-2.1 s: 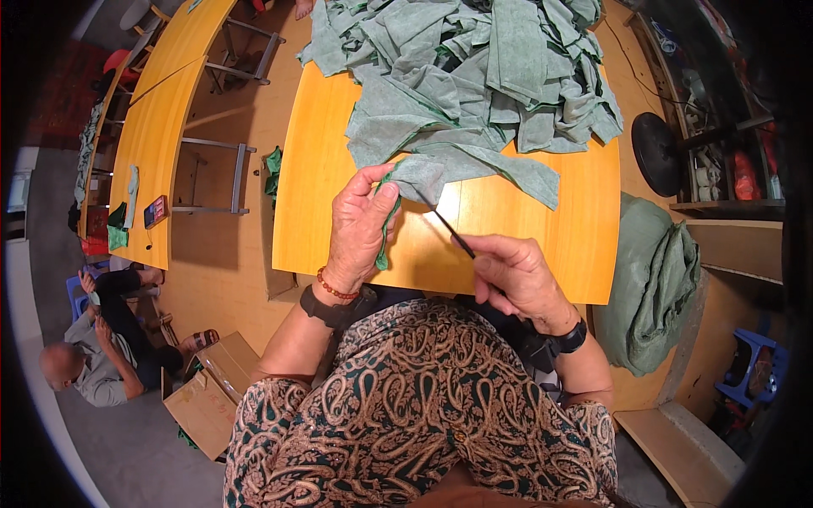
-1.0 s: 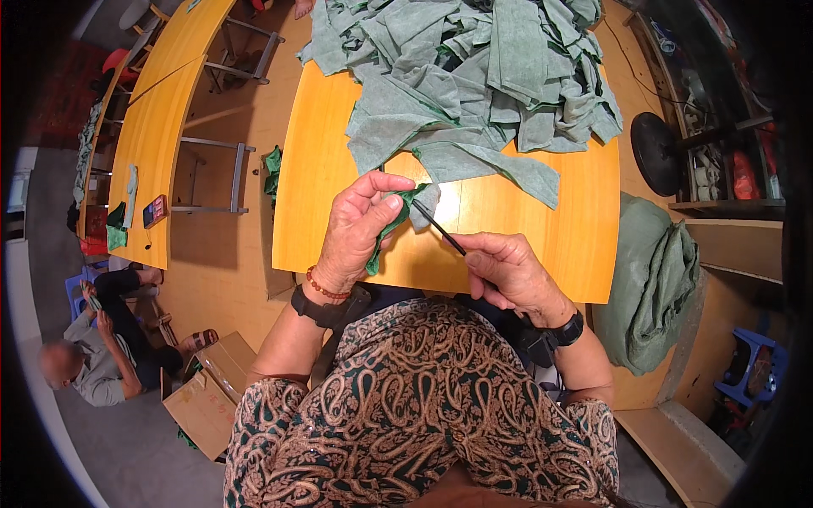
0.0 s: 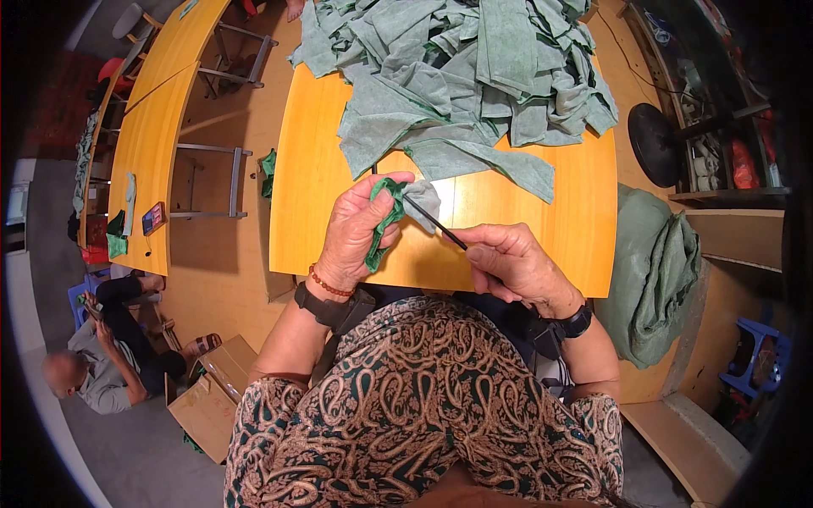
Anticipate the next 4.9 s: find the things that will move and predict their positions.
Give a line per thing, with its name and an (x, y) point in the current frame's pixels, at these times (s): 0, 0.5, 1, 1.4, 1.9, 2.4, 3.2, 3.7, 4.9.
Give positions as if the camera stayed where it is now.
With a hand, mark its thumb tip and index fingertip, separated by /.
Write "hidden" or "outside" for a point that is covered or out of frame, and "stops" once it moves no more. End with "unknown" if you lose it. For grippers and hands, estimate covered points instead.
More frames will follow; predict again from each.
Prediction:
thin black stick: (452, 237) (444, 240) (453, 239) (446, 233) (445, 228) (443, 232) (445, 228) (446, 249) (432, 240)
green fabric piece with grey-green reverse: (399, 208) (406, 210) (400, 208) (414, 201) (392, 192) (411, 201) (398, 199) (385, 200) (392, 220)
left hand: (392, 190)/(411, 179) (399, 197)/(400, 186) (395, 193)/(404, 189) (422, 210)/(426, 205) (378, 176)/(395, 173) (414, 195)/(423, 207) (395, 181)/(394, 169) (379, 187)/(378, 175) (399, 203)/(398, 164)
right hand: (472, 254)/(450, 238) (454, 249)/(436, 231) (471, 254)/(449, 239) (458, 243)/(439, 236) (459, 243)/(442, 238) (456, 243)/(440, 243) (457, 241)/(442, 233) (457, 255)/(439, 248) (443, 245)/(422, 238)

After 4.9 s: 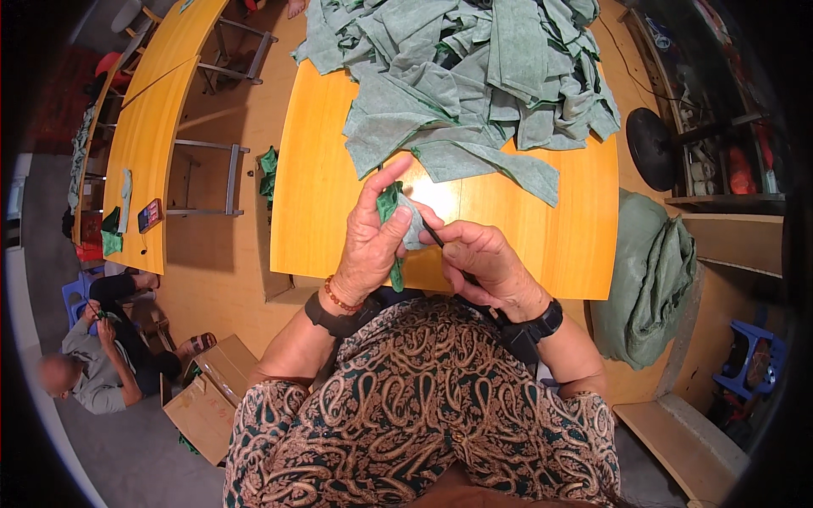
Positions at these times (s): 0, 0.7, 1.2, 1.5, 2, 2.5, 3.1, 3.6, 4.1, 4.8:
thin black stick: (440, 243) (450, 235) (443, 242) (438, 228) (455, 249) (435, 236) (460, 253) (449, 249) (445, 233) (451, 233)
green fabric piece with grey-green reverse: (400, 222) (386, 205) (401, 211) (409, 204) (400, 204) (407, 210) (395, 195) (401, 197) (421, 217) (422, 209)
left hand: (409, 206)/(407, 166) (375, 180)/(387, 181) (405, 197)/(413, 177) (408, 199)/(421, 186) (389, 185)/(404, 183) (423, 217)/(433, 214) (380, 183)/(394, 200) (398, 195)/(407, 212) (416, 224)/(425, 225) (394, 190)/(412, 182)
right hand: (450, 248)/(429, 240) (463, 250)/(441, 240) (453, 250)/(434, 245) (446, 241)/(432, 233) (470, 262)/(448, 246) (444, 245)/(427, 235) (474, 268)/(455, 259) (458, 258)/(443, 254) (454, 239)/(442, 236) (460, 241)/(445, 234)

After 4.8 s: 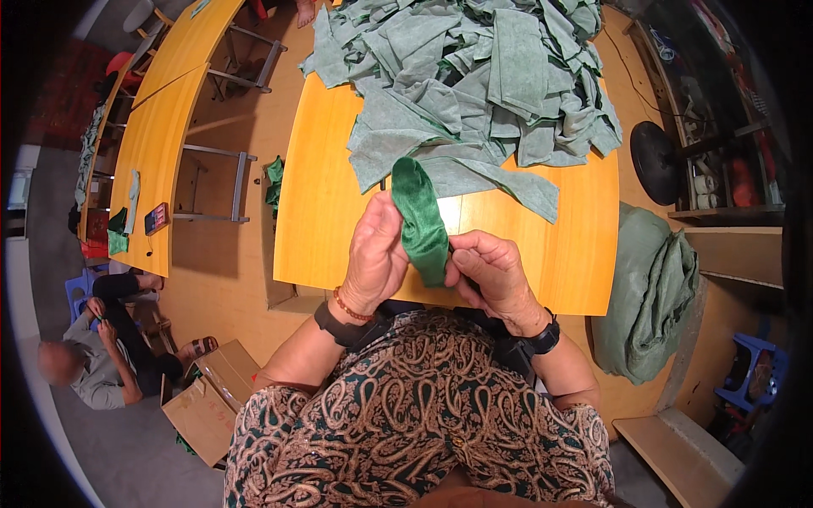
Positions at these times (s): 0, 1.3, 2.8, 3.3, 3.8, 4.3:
thin black stick: (450, 248) hidden hidden hidden (482, 249) (516, 194)
green fabric piece with grey-green reverse: (422, 224) (421, 227) (412, 222) (405, 229) (276, 228) (278, 256)
left hand: (395, 205)/(412, 198) (401, 206)/(410, 207) (412, 226)/(417, 219) (398, 230)/(416, 228) (254, 204)/(270, 205) (255, 241)/(255, 243)
right hand: (459, 255)/(444, 248) (459, 260)/(446, 253) (461, 258)/(446, 252) (450, 264)/(437, 259) (482, 273)/(471, 271) (513, 220)/(512, 211)

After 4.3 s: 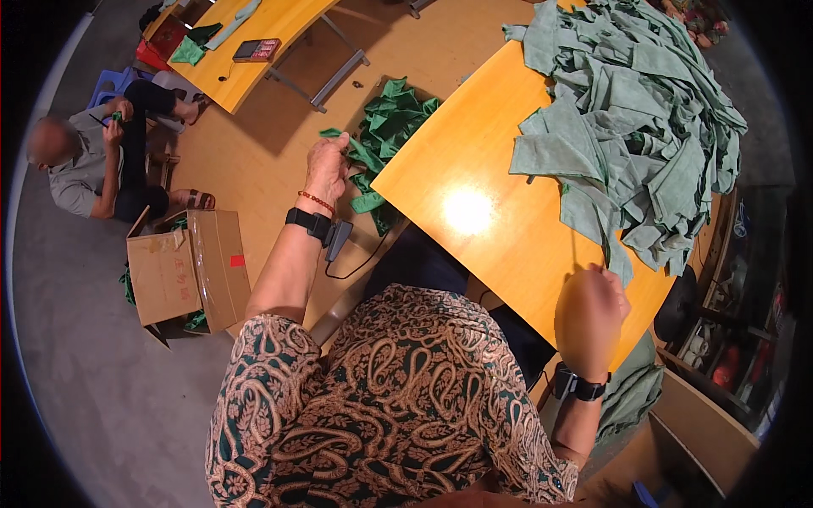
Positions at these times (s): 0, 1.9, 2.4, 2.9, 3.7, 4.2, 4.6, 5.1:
thin black stick: (606, 260) (569, 234) (571, 232) (562, 232) (569, 238) (573, 235) (574, 238) (580, 243)
green fabric piece with grey-green reverse: (600, 224) (538, 220) (543, 222) (540, 238) (544, 234) (543, 229) (540, 242) (551, 246)
left hand: (346, 134)/(343, 135) (534, 204)/(542, 196) (531, 204)/(525, 191) (536, 228)/(532, 225) (538, 227)/(541, 224) (534, 227)/(530, 224) (535, 233)/(537, 229) (553, 242)/(554, 237)
right hand: (591, 278)/(593, 270) (554, 238)/(549, 241) (560, 235)/(551, 238) (542, 240)/(540, 238) (552, 244)/(544, 249) (552, 240)/(550, 242) (550, 244)/(551, 244) (564, 249)/(558, 251)

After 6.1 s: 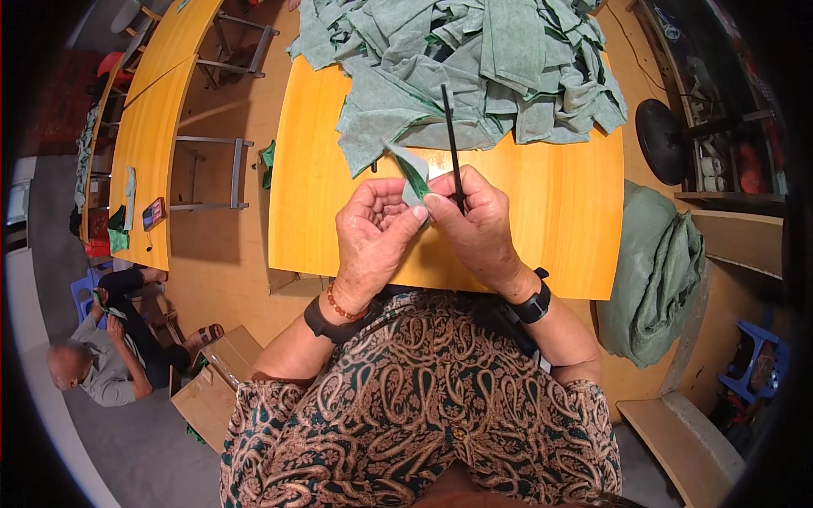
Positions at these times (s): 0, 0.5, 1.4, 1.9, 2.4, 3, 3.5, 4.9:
thin black stick: (456, 175) (449, 181) (467, 211) (457, 238) (441, 246) (429, 223) (460, 230) (438, 222)
green fabric piece with grey-green reverse: (414, 182) (412, 175) (393, 197) (394, 207) (417, 208) (403, 195) (394, 187) (410, 207)
left hand: (422, 208)/(408, 192) (419, 209)/(409, 198) (383, 190)/(380, 174) (386, 184)/(389, 181) (392, 191)/(416, 200) (369, 164)/(386, 158) (367, 152)/(381, 163) (402, 170)/(417, 174)
right hand: (430, 199)/(435, 197) (428, 205)/(428, 208) (471, 228)/(454, 211) (467, 251)/(445, 232) (451, 251)/(424, 247) (439, 229)/(416, 228) (467, 246)/(450, 224) (450, 232)/(428, 222)

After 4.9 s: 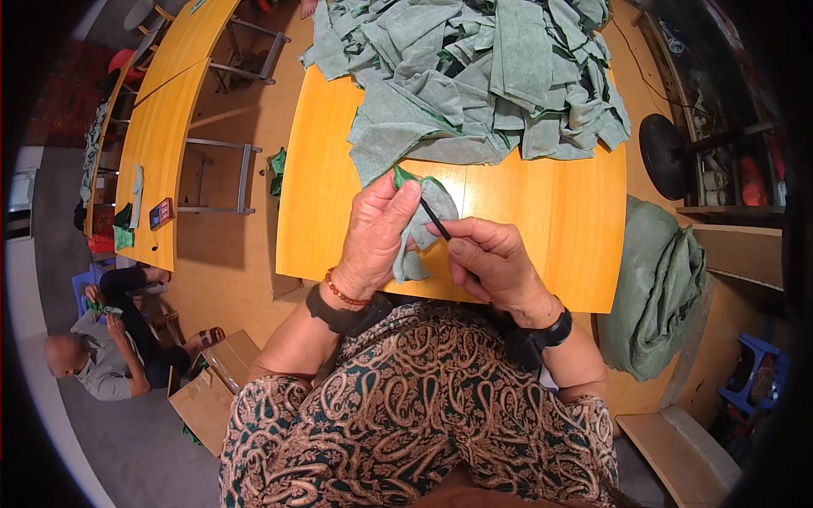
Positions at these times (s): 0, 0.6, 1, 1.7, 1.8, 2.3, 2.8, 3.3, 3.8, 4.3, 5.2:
thin black stick: (445, 234) (468, 229) (461, 244) (439, 247) (446, 250) (465, 244) (450, 247) (446, 251) (440, 237) (454, 242) (478, 249)
green fabric piece with grey-green reverse: (418, 218) (404, 208) (395, 212) (414, 229) (407, 229) (399, 222) (398, 227) (410, 238) (408, 224) (414, 241) (400, 226)
left hand: (411, 183)/(425, 186) (387, 170)/(407, 168) (387, 180)/(409, 174) (406, 192)/(440, 184) (392, 187)/(434, 178) (400, 197)/(400, 167) (397, 205)/(404, 184) (407, 202)/(420, 192) (390, 186)/(406, 163) (420, 206)/(424, 201) (380, 186)/(400, 180)
right hand: (455, 244)/(435, 233) (484, 248)/(460, 219) (473, 257)/(450, 232) (447, 258)/(432, 246) (446, 259)/(433, 247) (478, 263)/(462, 246) (463, 260)/(446, 248) (454, 259)/(442, 254) (451, 253)/(438, 246) (461, 251)/(451, 247) (488, 267)/(469, 248)

